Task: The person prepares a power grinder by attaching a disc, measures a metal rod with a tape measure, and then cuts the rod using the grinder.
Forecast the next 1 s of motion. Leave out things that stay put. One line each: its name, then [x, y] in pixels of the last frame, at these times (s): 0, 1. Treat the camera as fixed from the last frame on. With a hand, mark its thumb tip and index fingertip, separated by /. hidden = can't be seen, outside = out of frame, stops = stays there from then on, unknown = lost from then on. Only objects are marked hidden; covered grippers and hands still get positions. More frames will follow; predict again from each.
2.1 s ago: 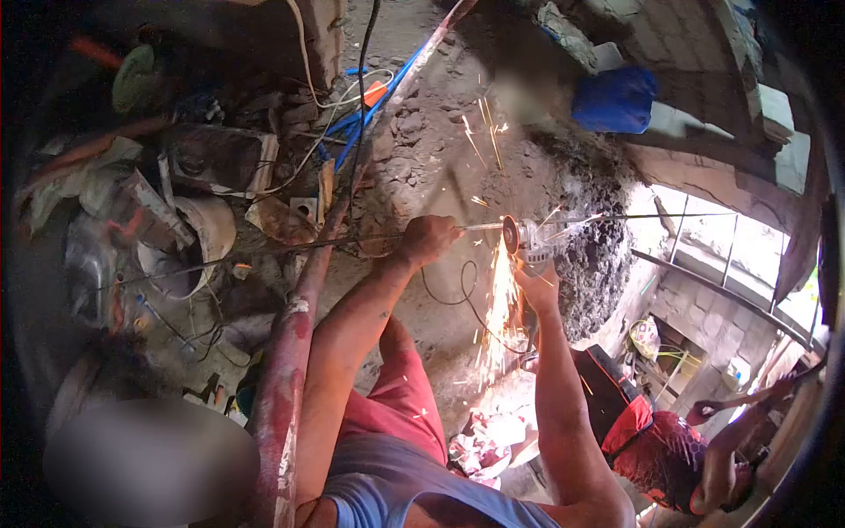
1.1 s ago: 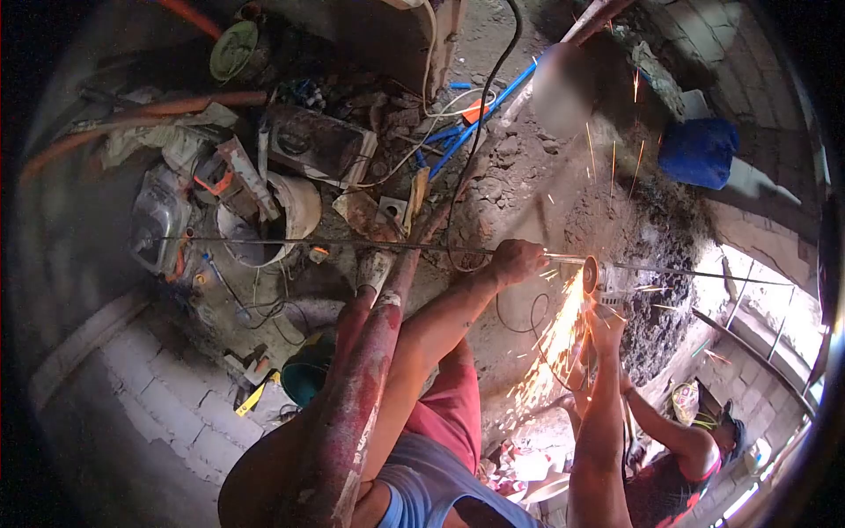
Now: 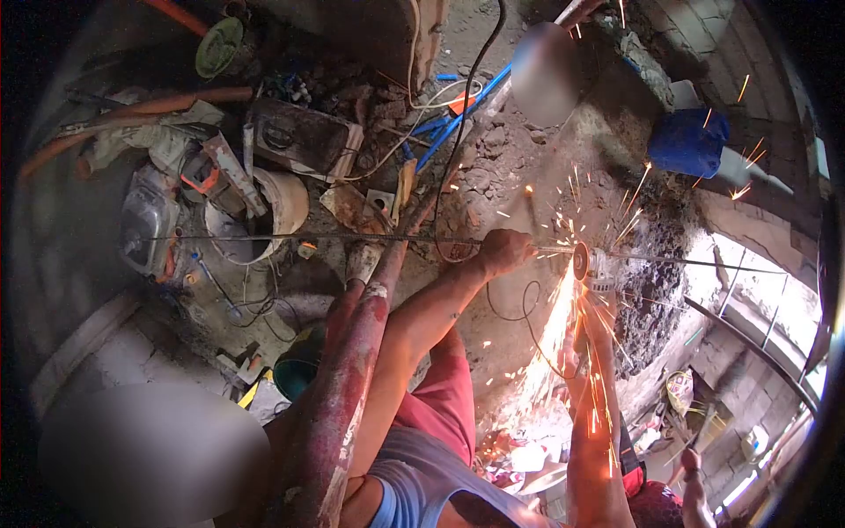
grey corded angle grinder: [597, 289] [592, 314]
right hand: [578, 298]/[592, 290] [577, 322]/[591, 317]

